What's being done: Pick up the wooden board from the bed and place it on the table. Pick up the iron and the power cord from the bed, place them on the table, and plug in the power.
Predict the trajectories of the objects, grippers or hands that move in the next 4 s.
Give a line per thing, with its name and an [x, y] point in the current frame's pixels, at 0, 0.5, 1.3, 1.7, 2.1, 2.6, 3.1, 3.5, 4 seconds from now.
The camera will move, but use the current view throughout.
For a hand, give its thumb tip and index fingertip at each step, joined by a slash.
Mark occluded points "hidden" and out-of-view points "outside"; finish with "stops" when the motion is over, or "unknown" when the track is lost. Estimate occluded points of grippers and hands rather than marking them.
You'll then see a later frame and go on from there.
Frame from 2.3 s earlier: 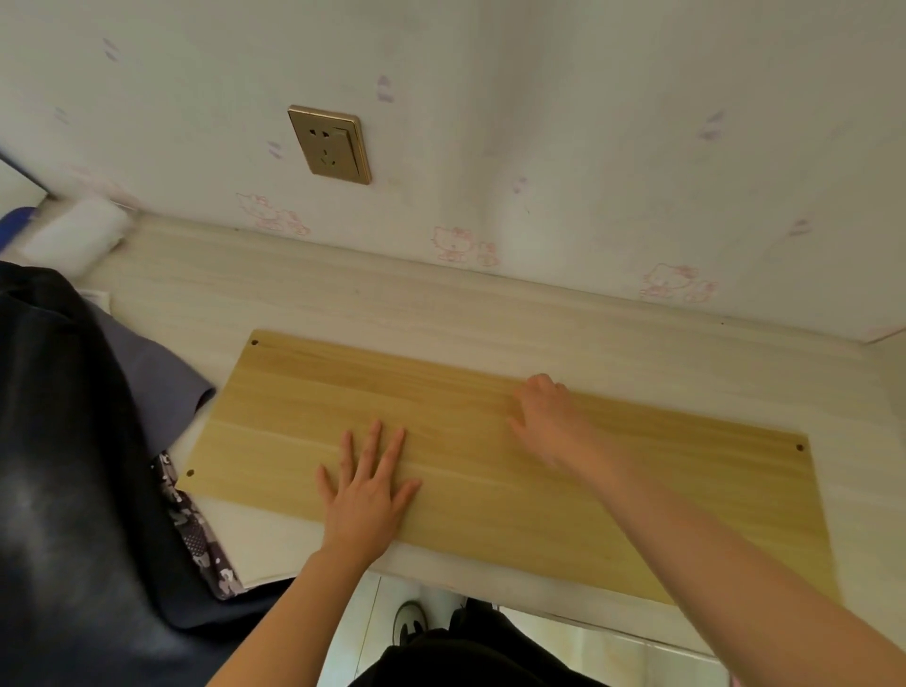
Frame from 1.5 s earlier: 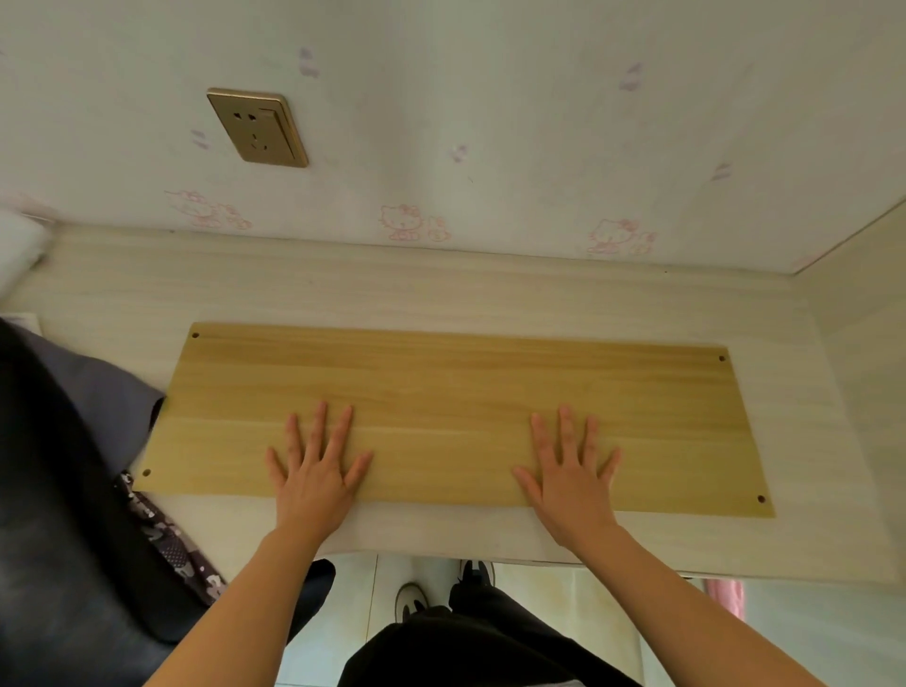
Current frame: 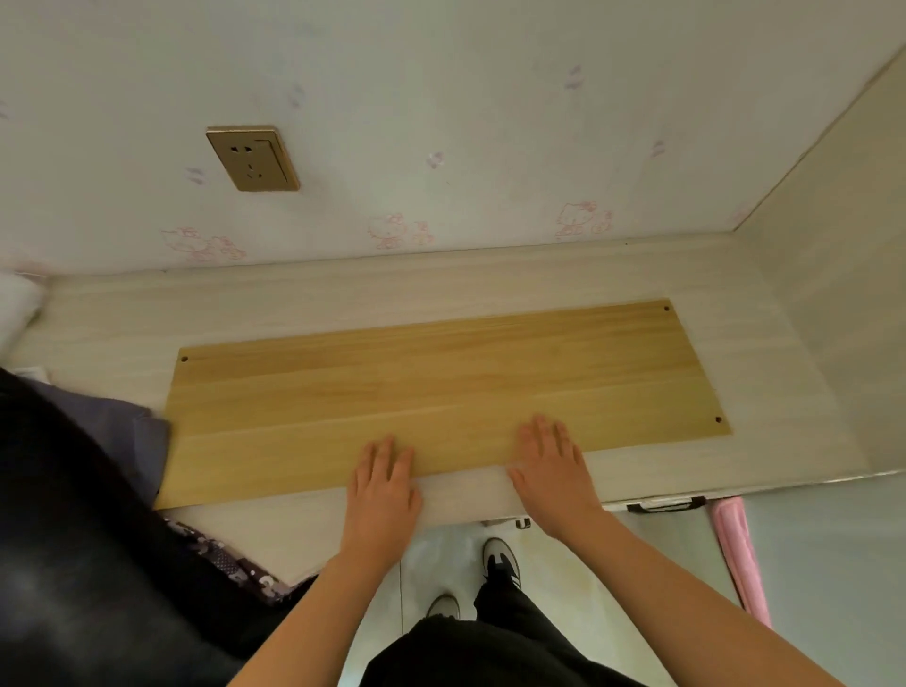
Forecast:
left hand: [414, 483]/[407, 444] [457, 552]/[466, 510] outside outside outside outside outside outside outside
right hand: [512, 463]/[525, 419] [554, 580]/[572, 535] outside outside outside unknown

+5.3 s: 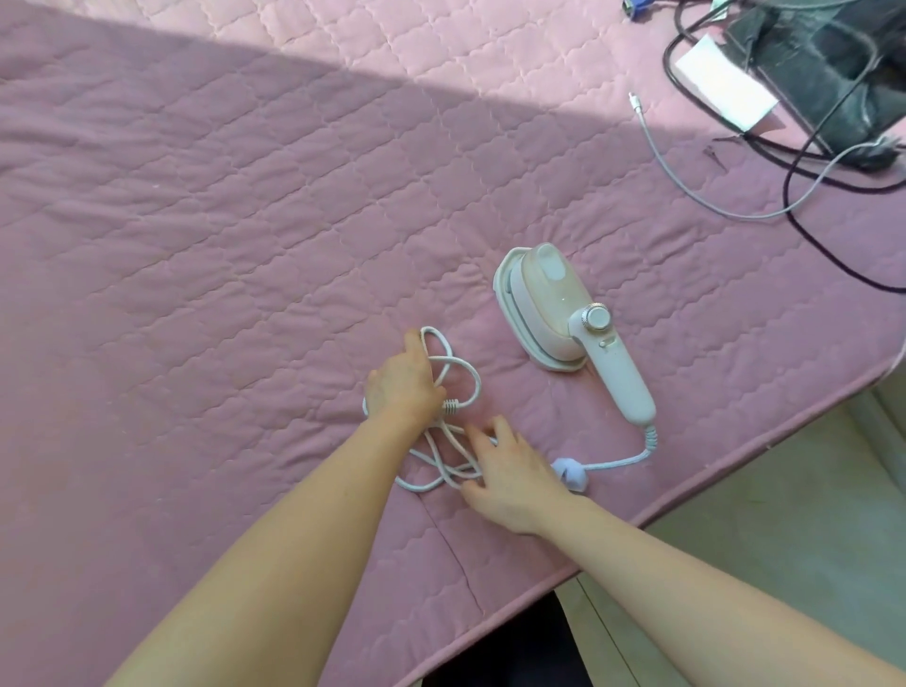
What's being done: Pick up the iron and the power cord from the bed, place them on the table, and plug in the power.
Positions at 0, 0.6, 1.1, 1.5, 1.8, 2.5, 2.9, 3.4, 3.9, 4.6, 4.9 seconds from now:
small cream handheld iron: [573, 314] [573, 314] [573, 314] [573, 314] [573, 314] [573, 314] [569, 312] [573, 308] [563, 299] [470, 298] [320, 382]
white power cord with plug: [436, 418] [446, 460] [459, 499] [476, 504] [501, 493] [472, 441] [512, 367] [519, 359] [492, 381] [322, 543] outside
white iron resting base: [521, 314] [521, 314] [521, 314] [521, 314] [521, 314] [521, 314] [521, 314] [517, 297] [500, 328] [369, 377] [221, 499]
left hand: [426, 384]/[416, 343] [441, 440]/[436, 401] [436, 466]/[442, 453] [477, 528]/[468, 453] [532, 549]/[475, 458] [483, 427]/[477, 427] [524, 347]/[521, 347] [530, 338]/[527, 343] [502, 356]/[502, 358] [347, 465]/[345, 457] outside
right hand: [468, 479]/[469, 438] [493, 447]/[501, 437] [522, 496]/[523, 471] [527, 478]/[540, 488] [532, 476]/[558, 482] [580, 399]/[569, 388] [587, 372]/[618, 334] [589, 364]/[616, 346] [597, 354]/[608, 350] [554, 431]/[586, 439] unknown

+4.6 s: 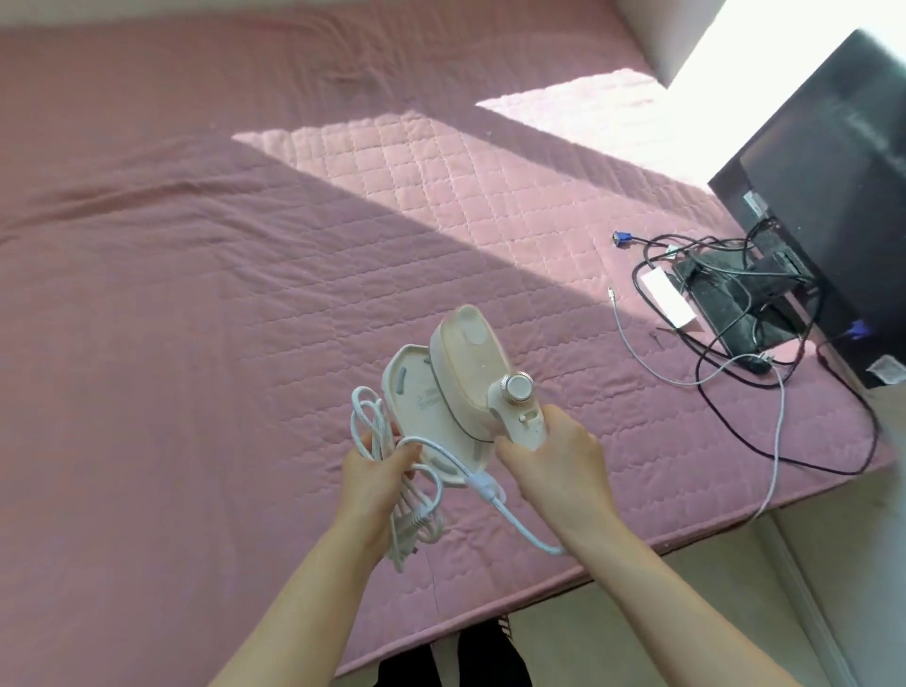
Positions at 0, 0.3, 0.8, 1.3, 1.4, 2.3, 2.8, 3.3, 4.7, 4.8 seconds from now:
small cream handheld iron: [490, 385] [451, 396] [355, 603] outside outside hidden hidden hidden hidden hidden
white power cord with plug: [398, 479] [351, 540] outside outside outside hidden hidden hidden hidden hidden
white iron resting base: [429, 412] [377, 440] outside outside outside hidden hidden hidden hidden hidden
left hand: [415, 447]/[415, 444] [367, 492]/[360, 493] outside outside outside unknown
right hand: [511, 439]/[522, 443] [486, 464]/[503, 470] outside outside unknown

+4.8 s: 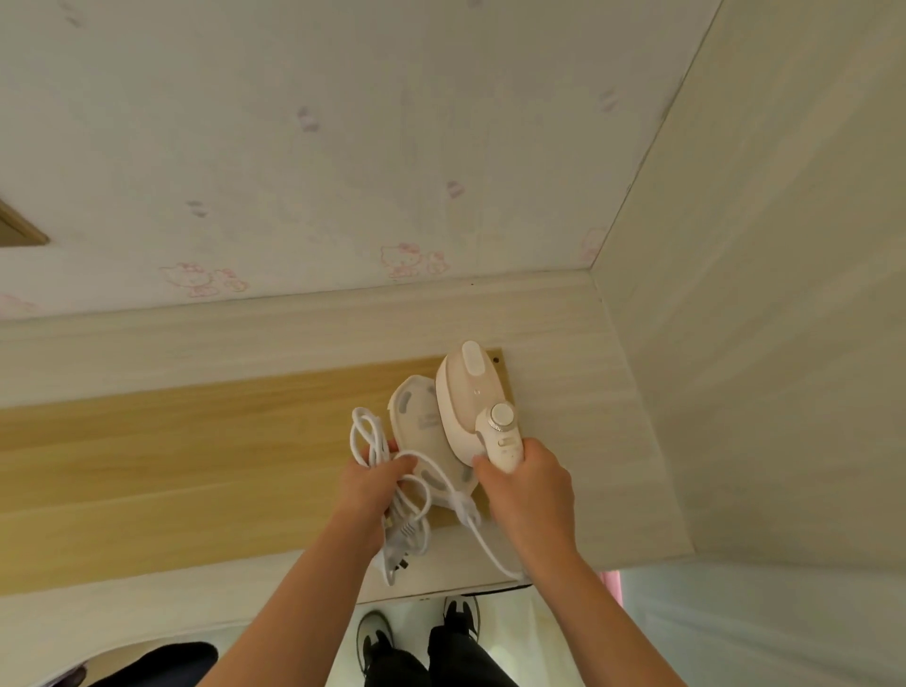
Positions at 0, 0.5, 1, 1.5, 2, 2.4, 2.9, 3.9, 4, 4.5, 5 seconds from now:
small cream handheld iron: [481, 408] [484, 423] [469, 426] [462, 427] [462, 422] [454, 411] [504, 411] stops
white power cord with plug: [394, 493] [394, 489] [354, 497] [345, 490] [245, 461] [224, 459] [208, 452] [212, 466] [218, 465] [220, 427] [192, 477]
left hand: [412, 461]/[406, 451] [412, 463]/[405, 457] [350, 496]/[339, 484] [339, 493]/[327, 476] [221, 412]/[222, 409] [156, 411]/[174, 407] [49, 404]/[104, 407] [8, 433]/[77, 444] outside/[76, 438] outside/[11, 449] outside
right hand: [480, 457]/[496, 466] [474, 468]/[491, 478] [447, 473]/[468, 481] [433, 471]/[458, 475] [421, 468]/[456, 467] [373, 424]/[400, 380] [188, 480]/[214, 488] outside/[8, 453] outside/[39, 429] [68, 407]/[54, 393] outside

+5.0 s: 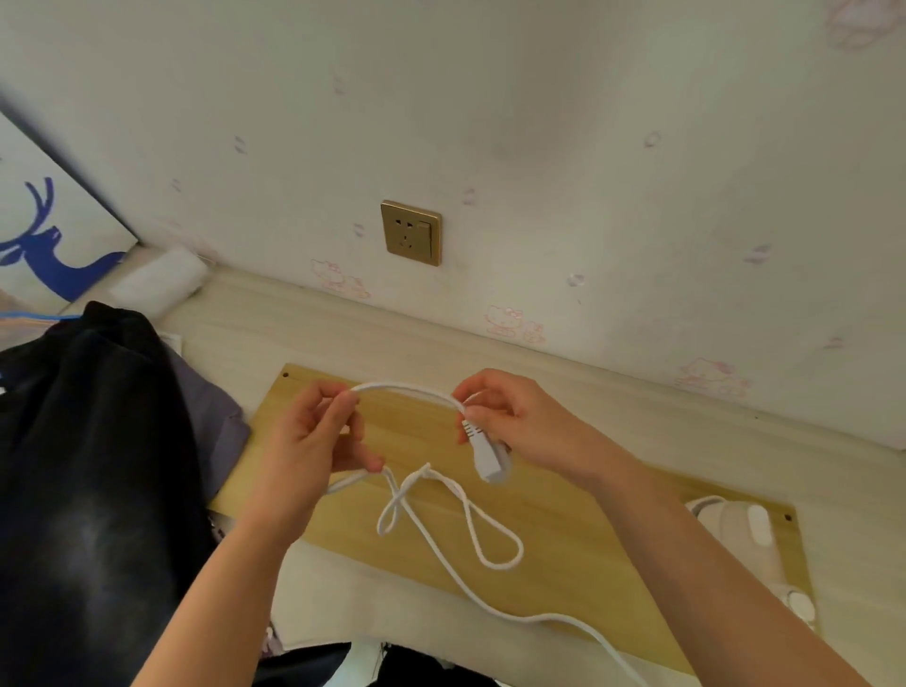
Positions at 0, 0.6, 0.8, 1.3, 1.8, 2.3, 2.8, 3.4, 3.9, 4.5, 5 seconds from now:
white power cord with plug: [432, 489] [403, 468] [403, 466] [389, 466] [398, 449] [401, 444] [405, 442] [448, 448] stops
left hand: [346, 394]/[357, 407] [308, 364]/[314, 375] [347, 364]/[353, 344] [382, 294]/[385, 284] [385, 265]/[388, 253] [390, 255]/[392, 243] [392, 256]/[396, 245] [374, 274]/[377, 266] [426, 441]/[429, 419] [460, 669]/[474, 633] outside
right hand: [465, 406]/[450, 401] [410, 347]/[414, 313] [389, 320]/[399, 281] [369, 278]/[391, 247] [395, 260]/[399, 249] [402, 249]/[407, 249] [406, 255]/[409, 249] [424, 284]/[433, 266] [499, 450]/[503, 426] outside/[555, 634] outside

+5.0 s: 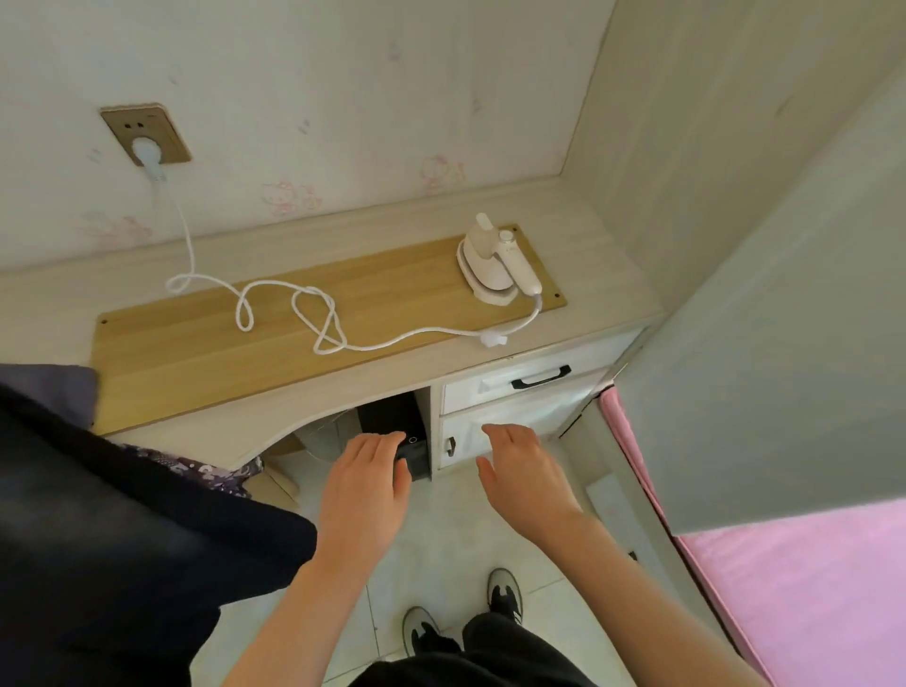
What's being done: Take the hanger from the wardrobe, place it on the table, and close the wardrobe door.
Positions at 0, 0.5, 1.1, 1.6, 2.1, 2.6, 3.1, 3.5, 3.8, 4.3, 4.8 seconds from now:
left hand: [403, 462]/[402, 435] [586, 523]/[588, 491] outside/[905, 571] outside outside outside outside outside outside outside outside
right hand: [480, 452]/[483, 424] [681, 520]/[673, 483] outside outside outside outside outside outside outside outside outside

